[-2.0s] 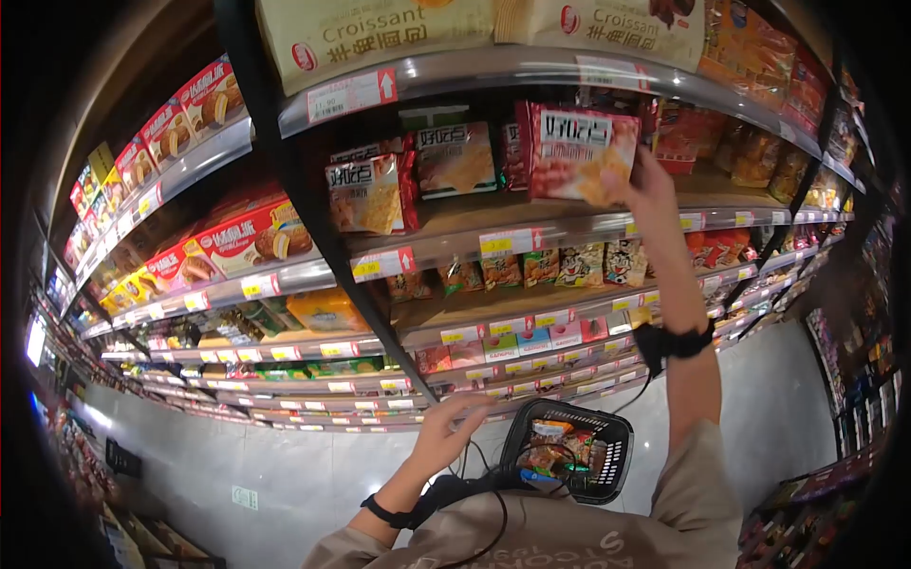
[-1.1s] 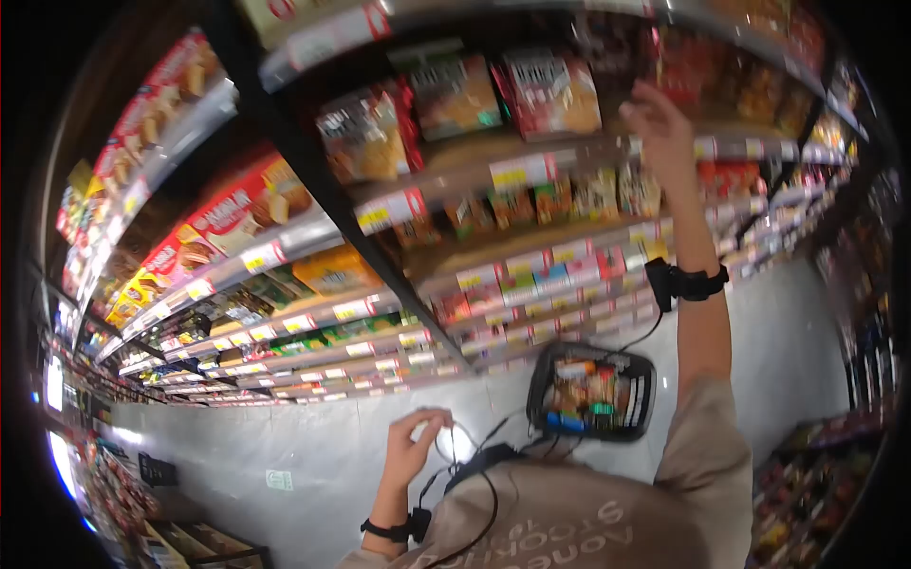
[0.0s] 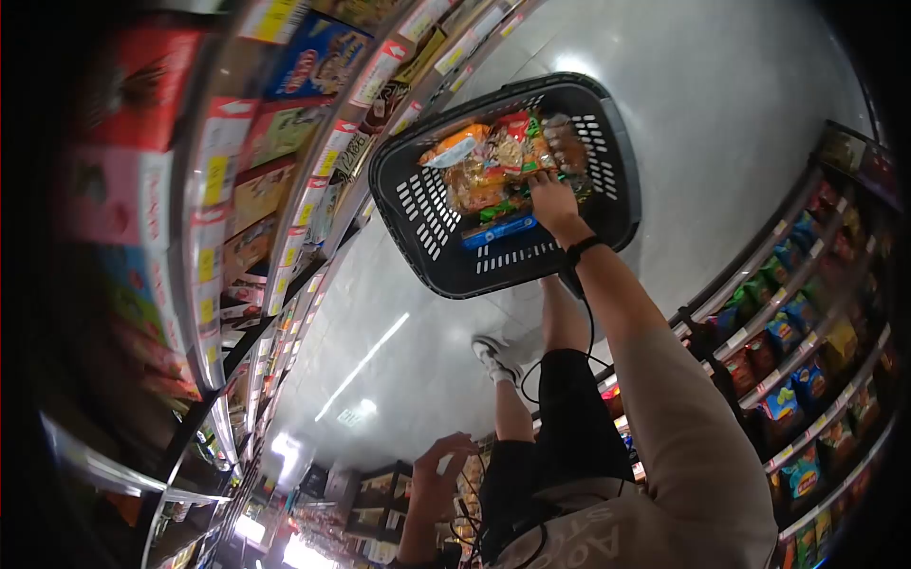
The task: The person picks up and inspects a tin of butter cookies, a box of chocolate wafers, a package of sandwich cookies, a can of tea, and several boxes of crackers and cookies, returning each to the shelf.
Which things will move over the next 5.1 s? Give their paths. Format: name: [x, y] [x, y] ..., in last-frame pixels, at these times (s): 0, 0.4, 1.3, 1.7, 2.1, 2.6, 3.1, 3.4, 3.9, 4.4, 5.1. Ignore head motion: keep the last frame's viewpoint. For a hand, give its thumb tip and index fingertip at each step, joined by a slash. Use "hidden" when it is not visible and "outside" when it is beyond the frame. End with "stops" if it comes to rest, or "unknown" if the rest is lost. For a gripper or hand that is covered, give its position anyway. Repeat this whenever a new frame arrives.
green and white cracker pack: [510, 209] [510, 209] [503, 211] [416, 304] outside hidden hidden hidden hidden hidden hidden
left hand: [464, 453]/[466, 440] [443, 433]/[445, 420] [439, 460]/[441, 451] [413, 482]/[423, 463] outside unknown
right hand: [537, 195]/[534, 185] [536, 192]/[530, 180] [539, 197]/[537, 189] [480, 278]/[483, 270] outside unknown

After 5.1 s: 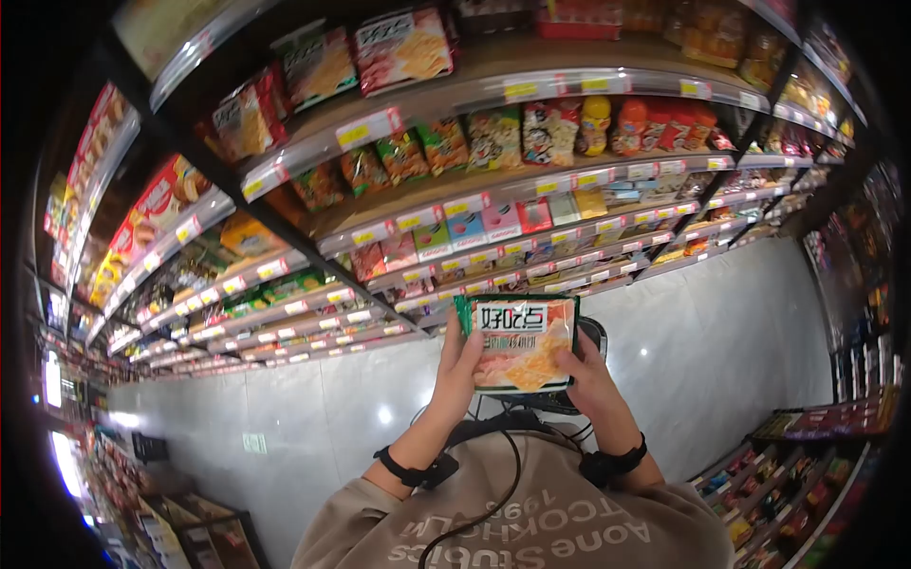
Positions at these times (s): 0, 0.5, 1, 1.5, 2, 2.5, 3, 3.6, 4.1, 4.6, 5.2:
green and white cracker pack: [520, 343] [504, 340] [437, 371] [418, 374] [426, 266] [297, 93] [303, 77] [311, 88] [311, 88] hidden hidden
left hand: [476, 333]/[465, 306] [456, 334]/[446, 308] [440, 338]/[476, 325] [410, 345]/[448, 335] [358, 274]/[363, 262] [233, 108]/[235, 104] [253, 88]/[256, 87] [263, 142]/[242, 123] [439, 284]/[442, 278] [462, 342]/[467, 338] [452, 343]/[454, 342]
right hand: [557, 349]/[552, 321] [536, 343]/[534, 314] [555, 441]/[500, 360] [548, 413]/[508, 369] [513, 315]/[505, 238] [346, 90]/[349, 61] [328, 67]/[333, 44] [380, 105]/[383, 73] [625, 361]/[623, 358] [556, 381]/[552, 383] [539, 357]/[538, 365]

